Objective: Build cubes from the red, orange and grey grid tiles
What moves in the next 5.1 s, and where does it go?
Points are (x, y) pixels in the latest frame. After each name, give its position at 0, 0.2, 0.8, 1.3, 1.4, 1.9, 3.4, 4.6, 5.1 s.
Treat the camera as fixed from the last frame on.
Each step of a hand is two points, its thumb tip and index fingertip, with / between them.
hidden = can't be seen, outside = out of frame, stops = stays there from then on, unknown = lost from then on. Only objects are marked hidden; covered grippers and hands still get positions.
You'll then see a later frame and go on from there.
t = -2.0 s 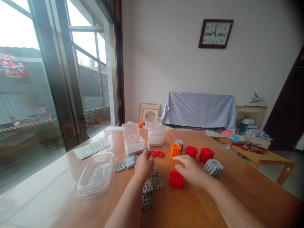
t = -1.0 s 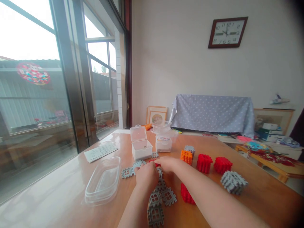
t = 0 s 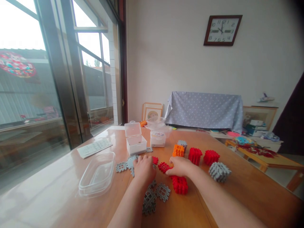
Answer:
left hand: (151, 168)/(152, 165) (153, 165)/(153, 162) (157, 162)/(157, 161) (159, 164)/(161, 162) (162, 165)/(164, 164) (177, 196)/(176, 173) (180, 197)/(176, 177) (178, 192)/(177, 173) (178, 192)/(177, 168)
right hand: (168, 174)/(172, 166) (171, 169)/(171, 164) (171, 168)/(174, 165) (175, 168)/(183, 170) (176, 169)/(184, 171) (185, 194)/(179, 173) (188, 188)/(183, 177) (188, 189)/(180, 174) (189, 190)/(181, 179)

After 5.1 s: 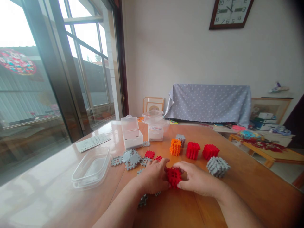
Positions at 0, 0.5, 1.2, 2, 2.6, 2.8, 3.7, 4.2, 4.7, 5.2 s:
red grid tile: (159, 158) (159, 158) (159, 158) (159, 158) (159, 158) (159, 158) (161, 156) (166, 149) (175, 155) (173, 160)
left hand: (170, 187)/(170, 163) (172, 195)/(171, 165) (172, 193)/(171, 170) (171, 191)/(170, 173) (172, 191)/(172, 164) (169, 190)/(170, 163) (158, 160)/(157, 163) (160, 150)/(160, 153) (168, 158)/(168, 157) (169, 159)/(166, 160)
right hand: (181, 185)/(174, 173) (187, 182)/(184, 174) (188, 181)/(188, 183) (179, 186)/(174, 173) (178, 187)/(171, 165) (178, 182)/(175, 162) (181, 157)/(179, 155) (182, 158)/(180, 149) (181, 157)/(177, 149) (176, 164)/(175, 149)

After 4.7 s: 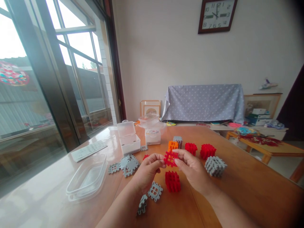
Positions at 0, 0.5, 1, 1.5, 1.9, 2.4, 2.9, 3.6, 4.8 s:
red grid tile: (171, 159) (169, 164) (172, 171) hidden hidden hidden hidden hidden hidden
solid red tile: (146, 157) (146, 157) (146, 157) (146, 157) (149, 160) (154, 157) (168, 160) (167, 161) (207, 146)
left hand: (164, 162)/(165, 162) (165, 163)/(163, 164) (161, 157)/(160, 162) (144, 157)/(145, 156) (153, 164)/(152, 161) (154, 162)/(153, 156) (170, 170)/(169, 155) (165, 163)/(161, 162) (160, 156)/(158, 159)
right hand: (176, 160)/(173, 152) (173, 168)/(171, 152) (176, 177)/(170, 158) (178, 172)/(174, 157) (178, 165)/(174, 157) (176, 164)/(172, 158) (174, 161)/(172, 153) (166, 169)/(164, 154) (212, 144)/(208, 135)

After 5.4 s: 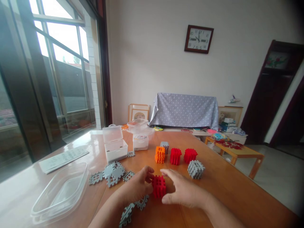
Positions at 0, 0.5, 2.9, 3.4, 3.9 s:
stack of red grid tiles: (159, 186) (159, 186) (178, 173) (176, 165) (177, 164)
left hand: (153, 189)/(155, 175) (153, 198)/(156, 178) (172, 160)/(182, 165) unknown
right hand: (165, 203)/(162, 171) (163, 204)/(155, 171) unknown

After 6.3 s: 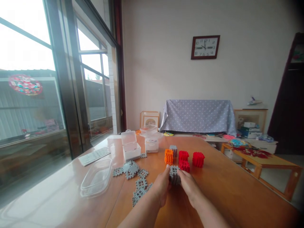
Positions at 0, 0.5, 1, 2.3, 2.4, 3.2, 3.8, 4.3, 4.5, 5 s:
stack of grey grid tiles: (176, 176) (165, 168) stops
grey grid tile: (143, 174) (143, 174) (143, 174) hidden hidden (154, 171) (155, 170) (158, 170) stops

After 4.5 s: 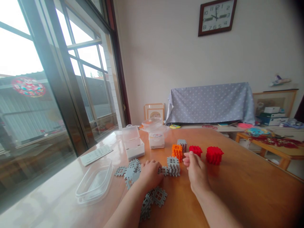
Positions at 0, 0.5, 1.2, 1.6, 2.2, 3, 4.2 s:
grey grid tile: (160, 197) (160, 197) (160, 197) (160, 197) (156, 176) (166, 162) (171, 165)
left hand: (161, 175)/(161, 171) (162, 176)/(162, 171) (149, 174)/(154, 168) (163, 205)/(162, 186) (157, 173)/(158, 173) (162, 164)/(157, 161) (157, 166)/(158, 162)
right hand: (191, 152)/(185, 155) (189, 153)/(184, 156) (187, 155)/(183, 156) (178, 163)/(174, 169) (176, 162)/(172, 167) (170, 165)/(171, 163) (178, 161)/(176, 163)

